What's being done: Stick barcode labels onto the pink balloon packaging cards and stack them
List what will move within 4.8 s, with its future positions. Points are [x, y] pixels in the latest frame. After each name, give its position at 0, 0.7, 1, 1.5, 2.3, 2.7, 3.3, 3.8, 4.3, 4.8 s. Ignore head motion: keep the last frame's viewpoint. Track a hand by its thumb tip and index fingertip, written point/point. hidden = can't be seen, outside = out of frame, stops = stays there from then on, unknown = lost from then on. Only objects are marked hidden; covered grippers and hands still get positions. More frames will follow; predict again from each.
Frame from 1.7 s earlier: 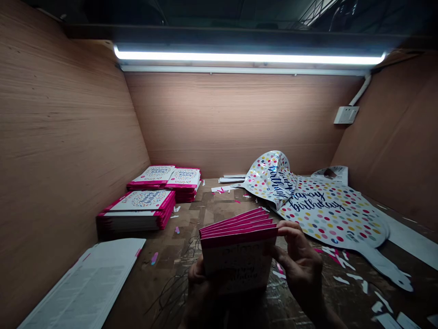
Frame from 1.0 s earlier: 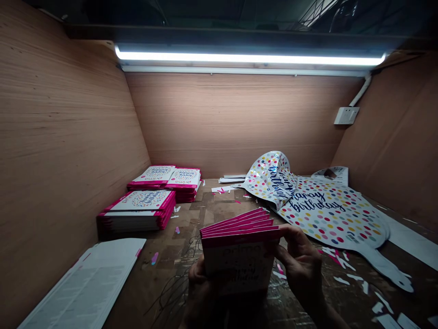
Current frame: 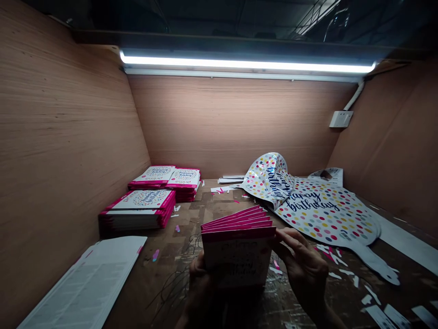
bundle of pink balloon packaging cards: [237, 252] [238, 255] [238, 255] [239, 254] [239, 255] [230, 251] [223, 238] [238, 233] [241, 234] [241, 235]
left hand: [231, 264]/[223, 254] [231, 267]/[223, 257] [231, 267]/[224, 253] [229, 267]/[222, 255] [231, 267]/[224, 251] [204, 243]/[215, 240] [222, 227]/[220, 221] [237, 254]/[231, 231] [240, 259]/[233, 233] [239, 256]/[240, 244]
right hand: [276, 244]/[275, 232] [274, 247]/[276, 243] [273, 248]/[277, 245] [272, 247]/[276, 246] [261, 242]/[266, 222] [241, 232]/[240, 224] [229, 212]/[229, 210] [249, 231]/[249, 224] [251, 233]/[251, 226] [251, 236]/[251, 222]

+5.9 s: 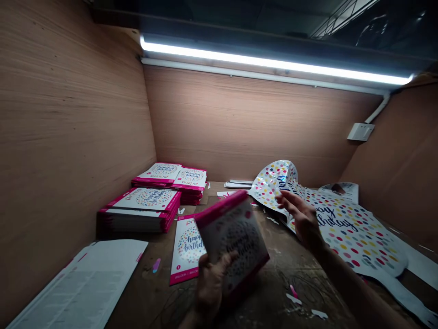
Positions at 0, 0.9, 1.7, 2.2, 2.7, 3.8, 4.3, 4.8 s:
bundle of pink balloon packaging cards: [233, 249] [200, 238] outside outside outside outside outside outside
white paper band: hidden [249, 210] [273, 290] [283, 289] [273, 292] outside outside outside
left hand: [234, 253]/[230, 251] [201, 237]/[194, 231] outside outside outside outside outside outside
right hand: [282, 201]/[278, 192] [225, 218]/[224, 216] outside/[256, 314] outside outside outside unknown

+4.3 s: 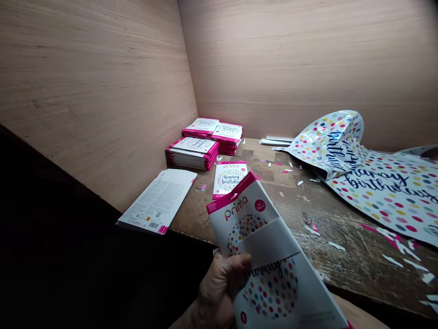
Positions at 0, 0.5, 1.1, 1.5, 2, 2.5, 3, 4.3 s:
bundle of pink balloon packaging cards: [266, 263] [264, 253] [289, 212] [318, 225] [296, 231] [285, 225] stops
white paper band: [270, 244] [272, 240] [292, 211] [323, 219] [292, 222] [284, 219] [284, 218] [284, 223]
left hand: [252, 260]/[256, 238] [252, 246]/[255, 231] [260, 206]/[250, 192] [275, 213]/[288, 214] [270, 214]/[274, 220] [275, 219]/[275, 217] [279, 219]/[274, 214] [279, 274]/[282, 224]

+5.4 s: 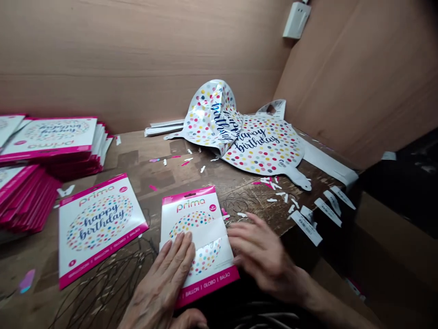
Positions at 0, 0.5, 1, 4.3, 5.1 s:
single pink balloon packaging card: [100, 226] [100, 226] [100, 226] [107, 235] outside
white barcode label: [306, 228] [305, 226] [278, 226] hidden hidden
left hand: [202, 325]/[199, 248] [201, 311]/[198, 248] [206, 326]/[195, 251] [39, 241]/[48, 240] outside
right hand: [245, 253]/[235, 239] [311, 224]/[309, 229] [269, 226]/[271, 231] [135, 246]/[130, 229] outside/[14, 234]

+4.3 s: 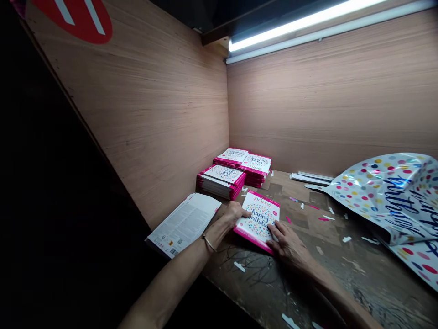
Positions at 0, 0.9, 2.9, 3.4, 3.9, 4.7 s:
single pink balloon packaging card: [259, 219] [217, 176] [221, 176] hidden hidden hidden
bundle of pink balloon packaging cards: hidden hidden [221, 179] [278, 224] [303, 236] [290, 220]
left hand: [246, 200]/[247, 202] [209, 171]/[209, 172] [210, 169]/[212, 171] [267, 234]/[264, 225] [286, 250]/[274, 227] [287, 233]/[278, 229]
right hand: [269, 240]/[268, 227] [244, 186]/[243, 192] unknown

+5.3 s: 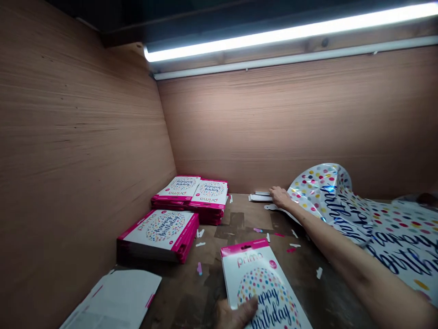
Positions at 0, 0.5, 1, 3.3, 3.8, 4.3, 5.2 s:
bundle of pink balloon packaging cards: [264, 294] [264, 300] [266, 305] outside outside outside outside
white paper band: [264, 193] [262, 194] [250, 179] outside outside outside outside
right hand: [267, 197]/[268, 193] [266, 194]/[267, 191] [256, 184]/[256, 187] outside outside outside outside

